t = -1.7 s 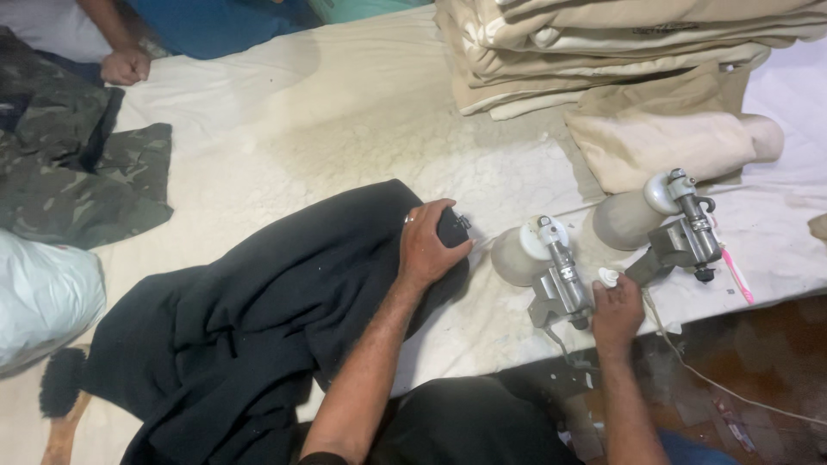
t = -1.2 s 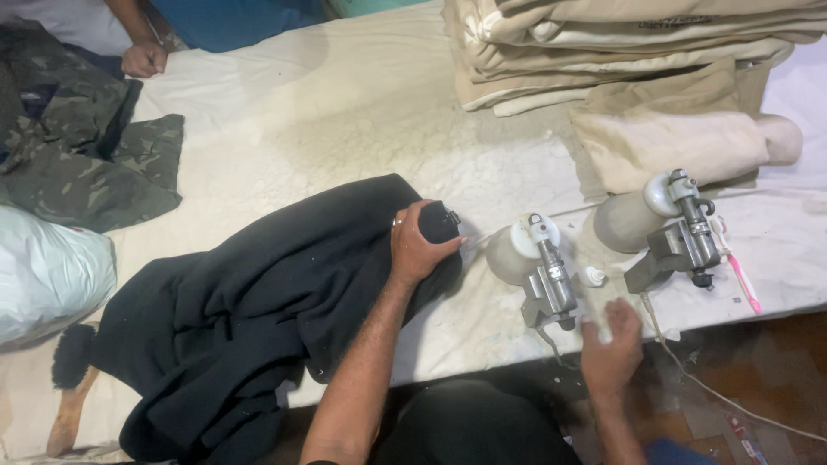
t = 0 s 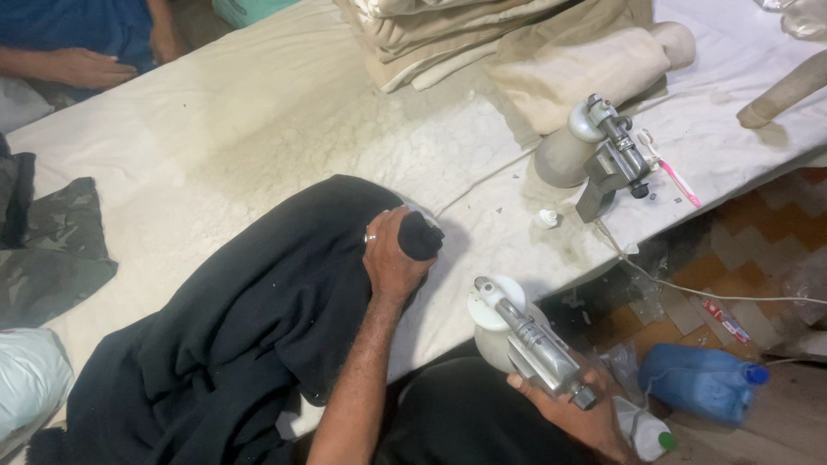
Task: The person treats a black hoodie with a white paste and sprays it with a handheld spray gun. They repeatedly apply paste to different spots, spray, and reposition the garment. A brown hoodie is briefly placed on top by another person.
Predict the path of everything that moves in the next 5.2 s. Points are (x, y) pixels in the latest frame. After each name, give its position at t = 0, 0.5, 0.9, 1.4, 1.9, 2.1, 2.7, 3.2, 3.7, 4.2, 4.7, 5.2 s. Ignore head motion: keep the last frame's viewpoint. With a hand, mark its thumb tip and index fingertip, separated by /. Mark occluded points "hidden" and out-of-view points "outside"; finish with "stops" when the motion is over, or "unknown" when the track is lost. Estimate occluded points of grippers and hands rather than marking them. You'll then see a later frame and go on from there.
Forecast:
black hoodie: (246, 329) (235, 337) (224, 354) (223, 356) (203, 370) (201, 350) (210, 342) (174, 379) (45, 356) (240, 324) (214, 344) (253, 295)
spray gun with white-lidded tank: (523, 338) (531, 317) (500, 222) stops
left hand: (435, 250)/(408, 210) (426, 241)/(394, 202) (412, 229)/(352, 187) (389, 238)/(376, 215) (371, 299)/(347, 320) (131, 325)/(110, 319) (102, 302)/(78, 307) outside outside (177, 240)/(167, 200) (354, 244)/(358, 243) (370, 180)/(364, 170)
right hand: (512, 383)/(537, 351) (529, 357)/(542, 342) (490, 252)/(502, 242) (519, 313)/(535, 291) (388, 348)/(377, 295) (386, 358)/(392, 335) (362, 325)/(359, 303) (360, 323)/(352, 315) (378, 358)/(364, 328) (400, 306)/(397, 291) (431, 265)/(422, 263) (414, 226)/(409, 228)

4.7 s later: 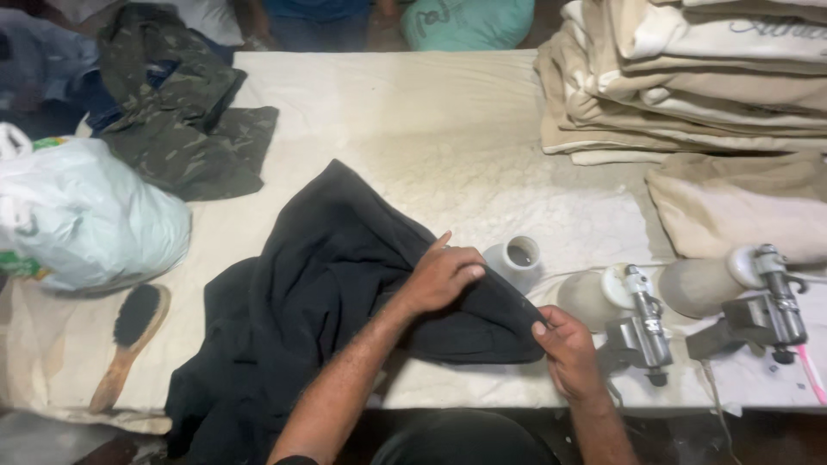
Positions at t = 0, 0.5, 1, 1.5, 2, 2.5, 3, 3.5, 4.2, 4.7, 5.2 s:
black hoodie: (323, 291) (372, 267) (368, 271) (363, 270) (344, 278) (349, 277) (347, 278) (348, 276) (348, 274) (348, 278) (338, 276)
small white squeeze bottle: (664, 337) (664, 337) (664, 337) (692, 347) (577, 299) (561, 306) (573, 305) (563, 302) (701, 352) (665, 341) (665, 341)
spray gun with white-lidded tank: (627, 314) (627, 314) (627, 314) (627, 314) (627, 314) (627, 314) (627, 314) (627, 314) (627, 314) (627, 314) (620, 343)
left hand: (481, 270)/(480, 270) (514, 223)/(513, 212) (530, 277)/(518, 236) (529, 279)/(507, 235) (531, 293)/(512, 246) (542, 307)/(522, 262) (539, 311)/(523, 266) (538, 310)/(520, 263) (530, 284)/(497, 227) (525, 279)/(504, 236) (520, 285)/(503, 242)
right hand: (534, 323)/(524, 316) (529, 280)/(520, 279) (690, 396)/(701, 388) (682, 344)/(694, 336) (562, 302)/(576, 283) (548, 310)/(557, 292) (555, 305)/(562, 289) (550, 307)/(558, 290) (677, 350)/(700, 341) (642, 372)/(664, 359) (592, 381)/(605, 372)

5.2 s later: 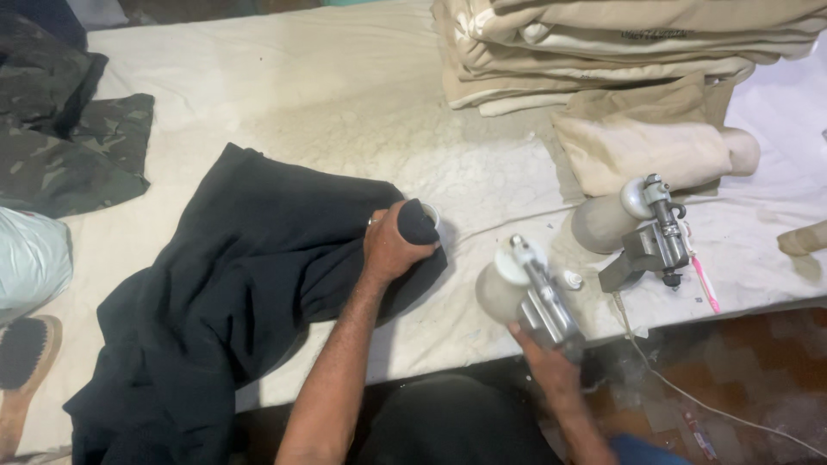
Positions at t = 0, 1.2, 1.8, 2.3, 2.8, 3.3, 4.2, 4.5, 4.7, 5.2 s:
black hoodie: (239, 271) (244, 268) (242, 275) (230, 280) (232, 289) (264, 288) (214, 323) (248, 324) (257, 318) (248, 325)
spray gun with white-lidded tank: (527, 291) (509, 382) (532, 348) (517, 256) (523, 260) stops
grey conical plastic cup: (428, 216) (437, 237) (428, 220) (419, 213) (419, 239) stops
left hand: (436, 248)/(414, 207) (442, 273)/(423, 227) (434, 254)/(407, 205) (430, 236)/(413, 204) (438, 319)/(433, 306) (199, 328)/(164, 317) (8, 323)/outside (257, 234)/(232, 212) (259, 244)/(244, 227) (96, 403)/(94, 406)
right hand: (514, 329)/(528, 317) (494, 426)/(518, 410) (514, 385)/(529, 381) (497, 282)/(513, 265) (478, 347)/(486, 309) (438, 361)/(434, 352) (439, 392)/(437, 385) (408, 392)/(413, 394) (403, 385)/(401, 386) (450, 352)/(462, 339)

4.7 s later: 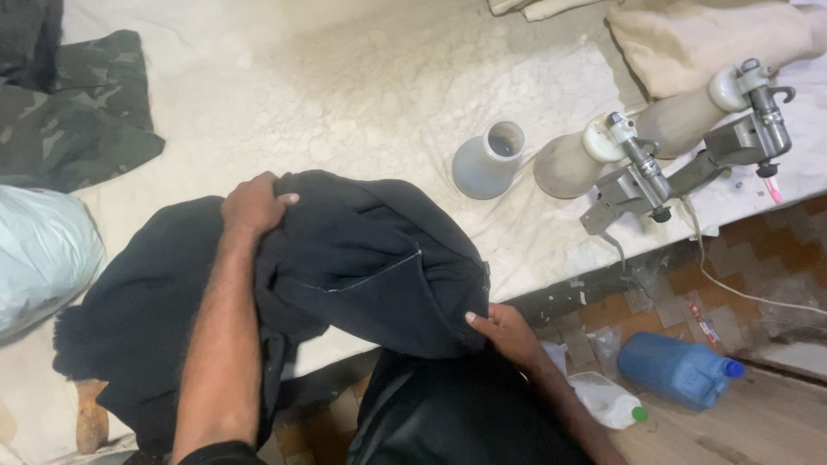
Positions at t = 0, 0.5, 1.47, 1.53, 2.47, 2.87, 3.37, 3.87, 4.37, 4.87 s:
black hoodie: (310, 271) (307, 279) (223, 201) (223, 201) (333, 208) (340, 210) (371, 201) (392, 213) (390, 205) (365, 203)
left hand: (295, 193)/(272, 176) (170, 377)/(172, 379) unknown
right hand: (471, 316)/(465, 318) (512, 278)/(523, 264) (391, 58)/(388, 26) (381, 159)/(373, 127) (525, 250)/(522, 241) (494, 258)/(486, 243) (508, 230)/(487, 233) (566, 304)/(544, 309) (542, 270)/(541, 252) (486, 268)/(485, 255)

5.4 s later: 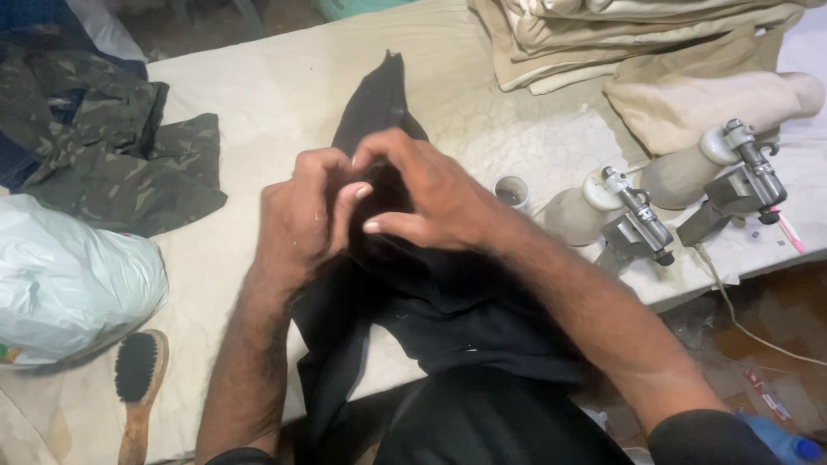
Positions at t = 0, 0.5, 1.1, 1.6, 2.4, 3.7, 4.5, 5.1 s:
black hoodie: (413, 278) (332, 282) (380, 273) (382, 265) (466, 251) (431, 229) (448, 222) (430, 239)
small white squeeze bottle: hidden hidden hidden hidden (658, 237) (658, 237) (658, 237) (708, 243)
left hand: (345, 188)/(328, 168) (337, 271)/(316, 260) (304, 262)/(326, 233) (213, 248)/(224, 226) (450, 146)/(445, 126) (516, 230)/(469, 178) (519, 224)/(471, 158) (523, 217)/(485, 178)
right hand: (382, 231)/(373, 178) (421, 198)/(405, 205) (464, 321)/(416, 286) (475, 332)/(441, 314) (517, 182)/(545, 166) (555, 288)/(560, 289) (618, 316)/(622, 310) (682, 252)/(693, 230)

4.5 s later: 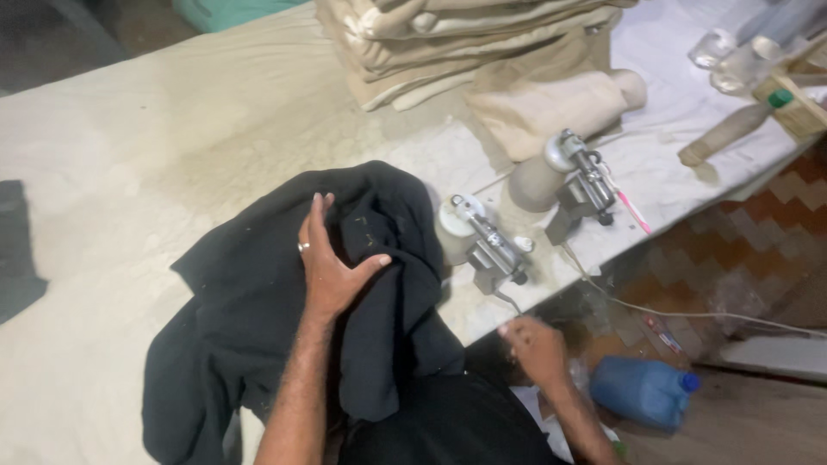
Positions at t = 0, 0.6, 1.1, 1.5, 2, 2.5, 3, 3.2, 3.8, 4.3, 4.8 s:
black hoodie: (284, 291) (282, 305) (283, 306) (287, 300) (284, 299) (286, 304) (284, 305) (283, 306) (286, 303) (290, 284) (288, 309)
small white squeeze bottle: (523, 243) (552, 257) (404, 241) (398, 240) (394, 243) (393, 230) (392, 221) (393, 224) (427, 223) (541, 240) (524, 232)
left hand: (387, 258)/(321, 200) (395, 246)/(351, 211) (394, 257)/(362, 219) (399, 259)/(367, 221) (400, 260)/(368, 220) (400, 260)/(367, 218) (402, 261)/(365, 215) (401, 262)/(363, 214) (400, 260)/(362, 216) (400, 250)/(363, 203) (394, 249)/(345, 208)
right hand: (504, 323)/(507, 315) (536, 263)/(544, 240) (401, 249)/(401, 229) (400, 246)/(396, 229) (398, 248)/(393, 233) (394, 238)/(390, 222) (393, 228)/(388, 213) (393, 230)/(388, 214) (433, 231)/(432, 212) (530, 239)/(541, 221) (474, 286)/(489, 263)

